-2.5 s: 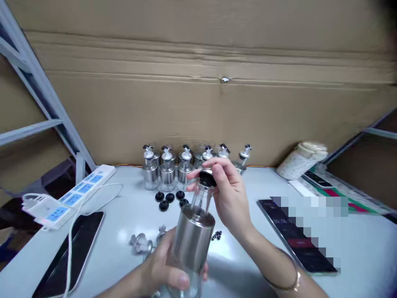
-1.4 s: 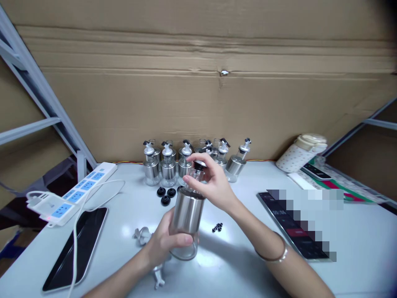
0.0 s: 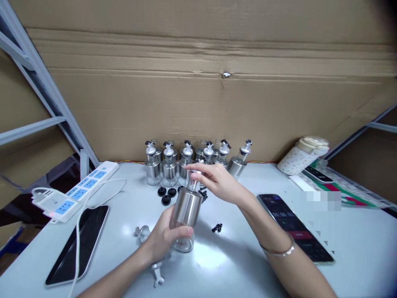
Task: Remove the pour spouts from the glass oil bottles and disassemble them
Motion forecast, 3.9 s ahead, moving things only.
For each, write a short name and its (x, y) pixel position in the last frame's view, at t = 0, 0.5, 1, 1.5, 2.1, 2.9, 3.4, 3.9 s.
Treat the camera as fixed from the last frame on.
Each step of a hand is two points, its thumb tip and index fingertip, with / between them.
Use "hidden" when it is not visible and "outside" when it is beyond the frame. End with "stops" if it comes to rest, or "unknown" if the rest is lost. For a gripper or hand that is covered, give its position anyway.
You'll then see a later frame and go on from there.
glass oil bottle with steel sleeve: (187, 210) (180, 200) (244, 185) (250, 171) (238, 167) stops
assembled silver and black pour spout: (195, 171) (176, 158) (250, 152) (261, 152) (248, 150) stops
left hand: (194, 229)/(189, 219) (190, 214)/(182, 194) (184, 206)/(182, 196) (181, 200)/(181, 193) (173, 193)/(172, 187) (157, 182)/(148, 170) (157, 181)/(149, 163) (157, 181)/(148, 163)
right hand: (191, 174)/(183, 170) (176, 202)/(182, 158) (242, 195)/(231, 172) (244, 177)/(238, 163) (231, 171)/(231, 160) (292, 135)/(278, 131) (234, 163)/(235, 154) (236, 159)/(249, 151)

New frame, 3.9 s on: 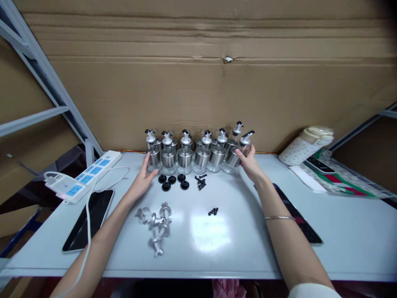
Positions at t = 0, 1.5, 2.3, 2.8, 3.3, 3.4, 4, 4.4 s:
silver spout body: hidden (177, 179) (190, 190) (193, 193) (192, 193) (192, 193) (194, 193) (197, 195)
left hand: (158, 169)/(149, 152) (173, 184)/(172, 173) (188, 206)/(191, 192) (191, 207)/(192, 197) (190, 206)/(192, 196) (190, 206)/(192, 196) (191, 208)/(194, 196) (193, 210)/(197, 199)
right hand: (235, 148)/(250, 140) (186, 194)/(177, 189) (193, 185)/(188, 183) (207, 209)/(206, 208) (209, 210)/(204, 209) (211, 211)/(205, 210) (199, 187)/(202, 191) (200, 189)/(205, 187)

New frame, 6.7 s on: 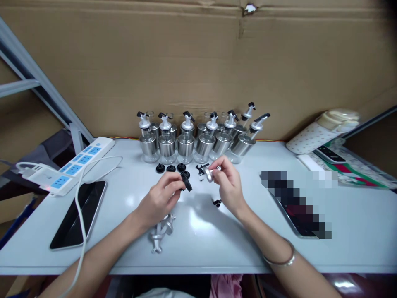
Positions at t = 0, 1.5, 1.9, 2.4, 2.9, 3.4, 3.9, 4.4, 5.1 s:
silver spout body: (210, 174) (195, 186) (193, 187) (190, 179) (188, 176) (188, 176) (187, 178) (186, 178) (183, 185)
left hand: (177, 187)/(185, 189) (188, 192)/(185, 187) (189, 194)/(187, 189) (184, 188)/(184, 180) (183, 182)/(182, 175) (186, 186)/(182, 180) (185, 190)/(183, 181) (185, 190)/(183, 179) (181, 197)/(176, 185)
right hand: (214, 169)/(212, 170) (199, 182)/(198, 184) (199, 184)/(196, 187) (190, 187)/(190, 179) (192, 181)/(188, 178) (188, 189)/(186, 181) (188, 189)/(183, 181) (187, 189)/(181, 179) (188, 198)/(180, 187)

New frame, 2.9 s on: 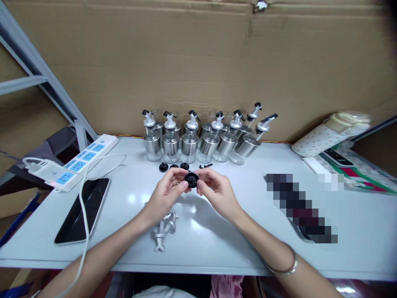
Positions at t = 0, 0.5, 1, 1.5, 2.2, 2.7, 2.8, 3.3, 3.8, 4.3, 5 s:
silver spout body: (192, 175) (192, 176) (192, 178) (191, 177) (187, 185) (187, 187) (187, 187) (189, 177) (192, 174) (191, 175) (192, 182)
black round spout stopper: (192, 180) (192, 181) (191, 183) (190, 183) (187, 189) (187, 192) (187, 193) (189, 183) (192, 182) (189, 183) (190, 193)
left hand: (188, 182)/(187, 175) (190, 186)/(186, 180) (190, 189)/(187, 180) (189, 190)/(188, 179) (185, 197)/(180, 185) (184, 200)/(173, 190) (184, 200)/(172, 190) (186, 191)/(181, 177) (188, 189)/(190, 176) (190, 189)/(192, 177) (188, 194)/(196, 189)
right hand: (196, 181)/(192, 178) (192, 189)/(190, 180) (192, 189)/(187, 180) (191, 189)/(185, 178) (192, 198)/(185, 187) (193, 200)/(187, 190) (193, 200)/(187, 191) (193, 192)/(190, 180) (194, 189)/(197, 179) (192, 187)/(194, 180) (209, 170)/(208, 171)

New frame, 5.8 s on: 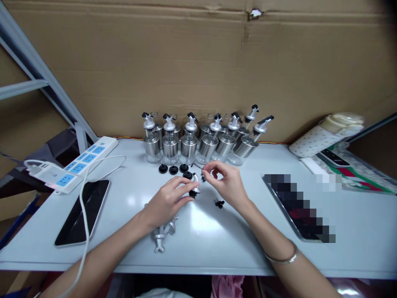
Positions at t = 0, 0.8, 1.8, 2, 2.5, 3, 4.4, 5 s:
silver spout body: (195, 184) (192, 179) (191, 178) (188, 176) (192, 180) (187, 181) (199, 185) (244, 90)
black round spout stopper: (193, 194) (190, 189) (190, 189) (186, 186) (190, 191) (188, 192) hidden hidden
black spout lever: (203, 175) (193, 170) (194, 170) (190, 167) (189, 173) (185, 173) (201, 177) (242, 89)
left hand: (192, 196)/(202, 185) (191, 193)/(195, 183) (189, 193)/(194, 183) (184, 189)/(191, 180) (189, 195)/(194, 184) (190, 195)/(193, 185) (187, 197)/(194, 193) (185, 193)/(191, 189)
right hand: (205, 171)/(205, 173) (201, 176)/(199, 180) (196, 182)/(199, 177) (187, 193)/(190, 180) (190, 194)/(193, 181) (191, 189)/(193, 190) (190, 189)/(190, 179) (229, 97)/(236, 99)

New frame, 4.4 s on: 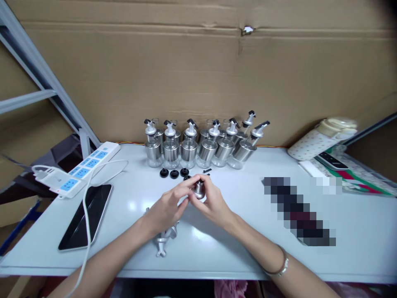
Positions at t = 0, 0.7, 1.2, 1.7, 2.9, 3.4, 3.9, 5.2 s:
silver spout body: (199, 189) (241, 97) (236, 104) hidden (228, 143) (228, 147) (216, 156) (207, 157)
black round spout stopper: hidden hidden hidden hidden hidden (223, 156) (213, 164) hidden
black spout lever: (201, 180) (238, 96) (235, 103) hidden (232, 133) (233, 135) (220, 141) (209, 145)
left hand: (188, 200)/(194, 196) (185, 196)/(191, 192) (171, 185)/(179, 185) (186, 197)/(172, 171) (206, 237)/(203, 212) (204, 245)/(205, 215) (204, 245)/(204, 214) (199, 226)/(197, 205)
right hand: (191, 192)/(190, 182) (227, 103)/(233, 105) (223, 117)/(232, 117) unknown

